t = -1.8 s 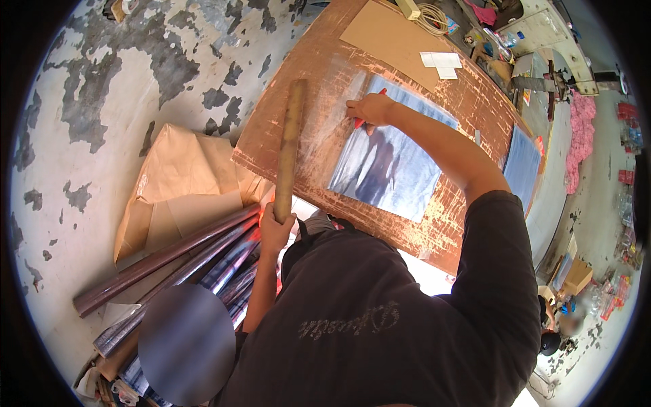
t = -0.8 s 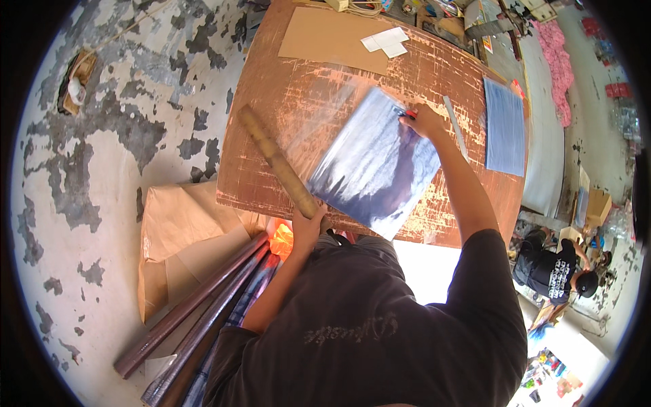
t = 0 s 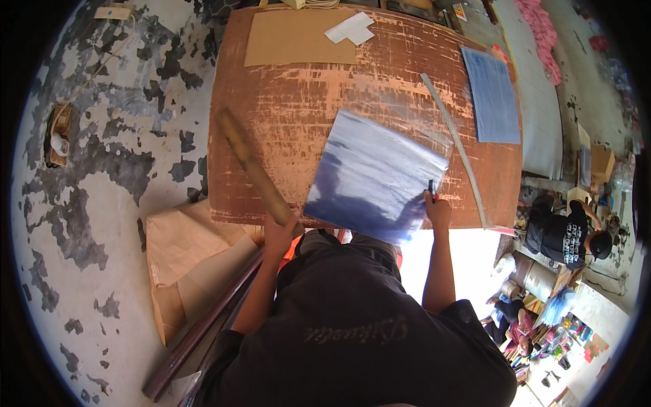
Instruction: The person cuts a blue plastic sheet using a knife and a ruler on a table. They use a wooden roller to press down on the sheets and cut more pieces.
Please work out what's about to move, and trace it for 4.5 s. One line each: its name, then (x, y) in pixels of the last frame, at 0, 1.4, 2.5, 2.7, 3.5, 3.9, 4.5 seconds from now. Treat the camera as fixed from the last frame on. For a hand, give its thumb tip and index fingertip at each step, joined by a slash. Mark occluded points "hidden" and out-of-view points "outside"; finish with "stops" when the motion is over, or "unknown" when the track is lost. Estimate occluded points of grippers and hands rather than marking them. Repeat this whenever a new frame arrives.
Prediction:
long brown wooden ruler: (256, 171) (326, 151) (343, 151) (342, 150) (343, 152) (341, 152) (346, 157)
large stack of glossy blue plastic sheets: (376, 176) (311, 153) stops
red utility knife: (431, 190) (363, 194) (377, 215) (379, 216) (378, 217) (378, 218) (383, 213)
left hand: (299, 214)/(289, 205) (340, 202)/(333, 200) (336, 143)/(332, 107) unknown
right hand: (424, 192)/(434, 207) (347, 198)/(347, 194) (365, 216)/(368, 217) stops

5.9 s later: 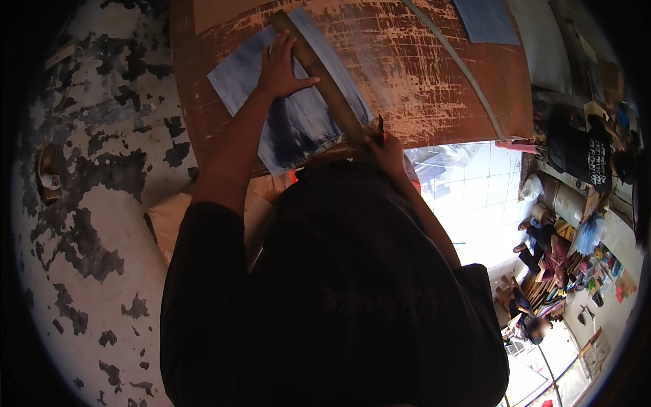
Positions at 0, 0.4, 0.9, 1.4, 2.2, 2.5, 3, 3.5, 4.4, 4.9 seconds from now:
red utility knife: (382, 131) (382, 133) (382, 133) (383, 135) (326, 40) (295, 26) (295, 28) (325, 65) (370, 142) (344, 70)
left hand: (315, 78)/(294, 36) (316, 80)/(294, 36) (317, 79)/(296, 35) (320, 88)/(293, 34) stops
right hand: (366, 139)/(370, 136) (367, 140)/(371, 136) (366, 141)/(370, 138) (367, 140)/(373, 137) (326, 45)/(332, 57) (291, 24)/(303, 38) (290, 31)/(300, 37) (326, 68)/(334, 76) (370, 141)/(376, 149) (343, 73)/(352, 83)

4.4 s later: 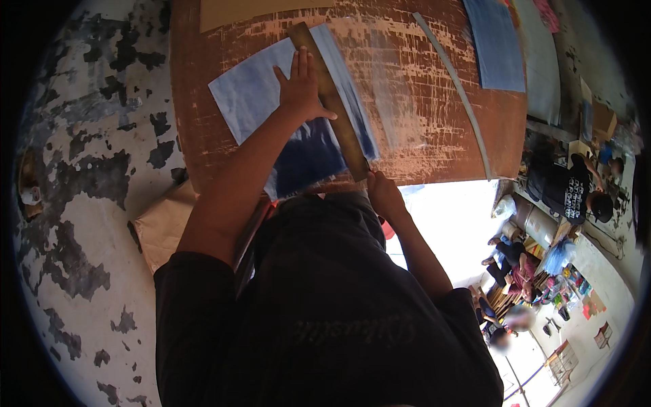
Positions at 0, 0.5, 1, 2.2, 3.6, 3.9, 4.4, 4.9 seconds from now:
red utility knife: (370, 175) (359, 103) (336, 70) (337, 50) (377, 129) (342, 64) (353, 96) (379, 184)
right hand: (371, 175)/(374, 181) (360, 108)/(364, 117) (308, 33)/(319, 49) (332, 59)/(341, 66) (378, 158)/(383, 161) (317, 41)/(325, 41) (335, 85)/(341, 86) (377, 183)/(383, 190)

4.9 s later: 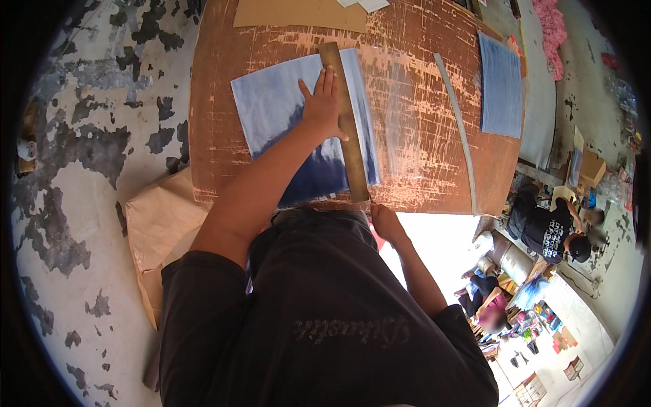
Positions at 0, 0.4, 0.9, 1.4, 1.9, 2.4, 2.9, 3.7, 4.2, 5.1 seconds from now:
red utility knife: (372, 207) (363, 91) (363, 116) (372, 208) (359, 88) (365, 121) (373, 202) (359, 92) (372, 201) (354, 85)
right hand: (371, 205)/(375, 213) (352, 73)/(356, 79) (345, 92)/(350, 94) (370, 202)/(373, 212) (347, 69)/(350, 71) (346, 100)/(352, 103) (372, 205)/(377, 212) (343, 71)/(347, 73) (370, 197)/(371, 205) (335, 57)/(342, 68)

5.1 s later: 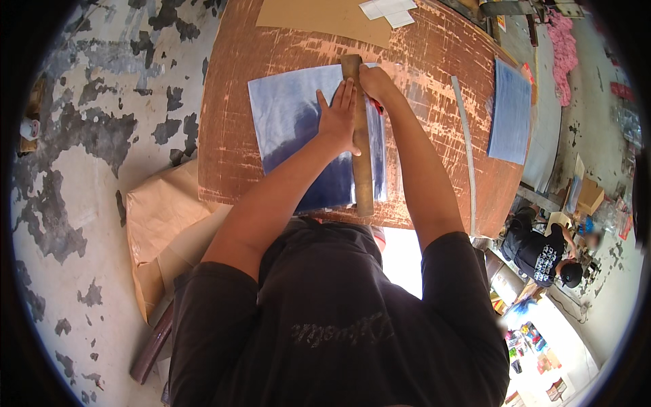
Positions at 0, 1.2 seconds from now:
right hand: (359, 69)/(364, 80) (372, 81)/(375, 91)

